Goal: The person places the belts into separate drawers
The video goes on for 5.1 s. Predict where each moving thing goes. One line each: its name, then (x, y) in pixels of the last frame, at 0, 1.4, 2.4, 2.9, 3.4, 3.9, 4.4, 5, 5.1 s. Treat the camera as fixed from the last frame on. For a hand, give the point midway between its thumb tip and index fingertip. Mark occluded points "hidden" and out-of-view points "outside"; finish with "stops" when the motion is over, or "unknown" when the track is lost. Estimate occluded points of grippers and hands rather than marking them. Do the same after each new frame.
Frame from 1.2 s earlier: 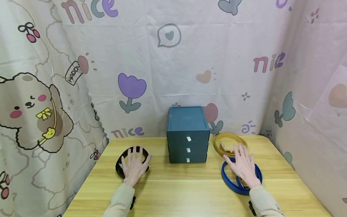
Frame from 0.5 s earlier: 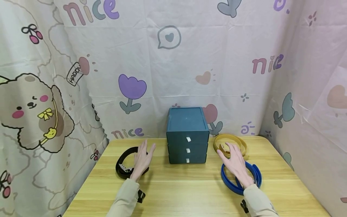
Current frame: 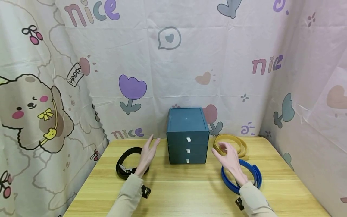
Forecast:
left hand: (152, 138) (163, 128) stops
right hand: (212, 148) (193, 143) (184, 142) (184, 143) (185, 143) (185, 145) (184, 147) (184, 150) (184, 150)

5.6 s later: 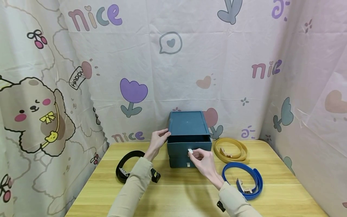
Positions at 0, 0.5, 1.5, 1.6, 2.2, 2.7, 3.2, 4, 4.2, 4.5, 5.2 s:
teal top drawer with white tab: (189, 149) (190, 151) (190, 154) (190, 155) (190, 158) (191, 160) (191, 162) (191, 165) (192, 166) stops
right hand: (185, 156) (186, 158) (187, 163) (188, 164) (188, 167) (188, 170) (188, 173) (189, 177) (190, 178) stops

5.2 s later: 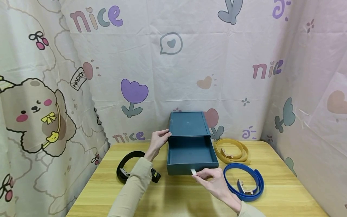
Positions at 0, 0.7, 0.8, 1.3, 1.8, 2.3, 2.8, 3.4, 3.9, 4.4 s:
right hand: (191, 181) (197, 180) (201, 180) (225, 176) (242, 182) (249, 192) (250, 196) (252, 199) (252, 197) (248, 192)

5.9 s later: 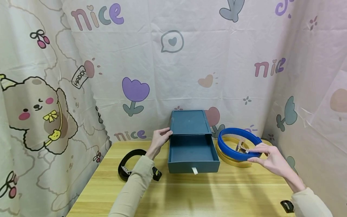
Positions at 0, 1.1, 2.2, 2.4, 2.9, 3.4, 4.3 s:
coiled blue belt: (240, 145) (209, 143) (193, 149) stops
right hand: (247, 159) (218, 155) (202, 155) (201, 153) (196, 155) (197, 160) (198, 161)

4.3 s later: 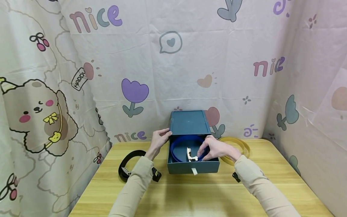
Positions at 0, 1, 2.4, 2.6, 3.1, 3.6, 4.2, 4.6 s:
right hand: (198, 161) (197, 159) (204, 150) (203, 155) (198, 170) (191, 176) stops

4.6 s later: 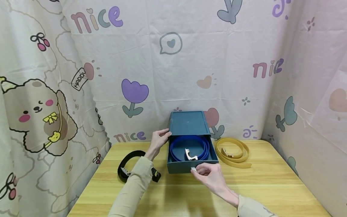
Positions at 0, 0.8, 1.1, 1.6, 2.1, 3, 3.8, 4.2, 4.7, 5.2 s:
teal top drawer with white tab: (192, 167) (192, 163) (192, 162) (191, 159) (191, 155) (190, 151) (190, 147) (190, 145) (190, 144) (189, 142)
right hand: (190, 174) (189, 170) (189, 168) (188, 165) (187, 161) (187, 155) (187, 151) (186, 150) (186, 148) (186, 146)

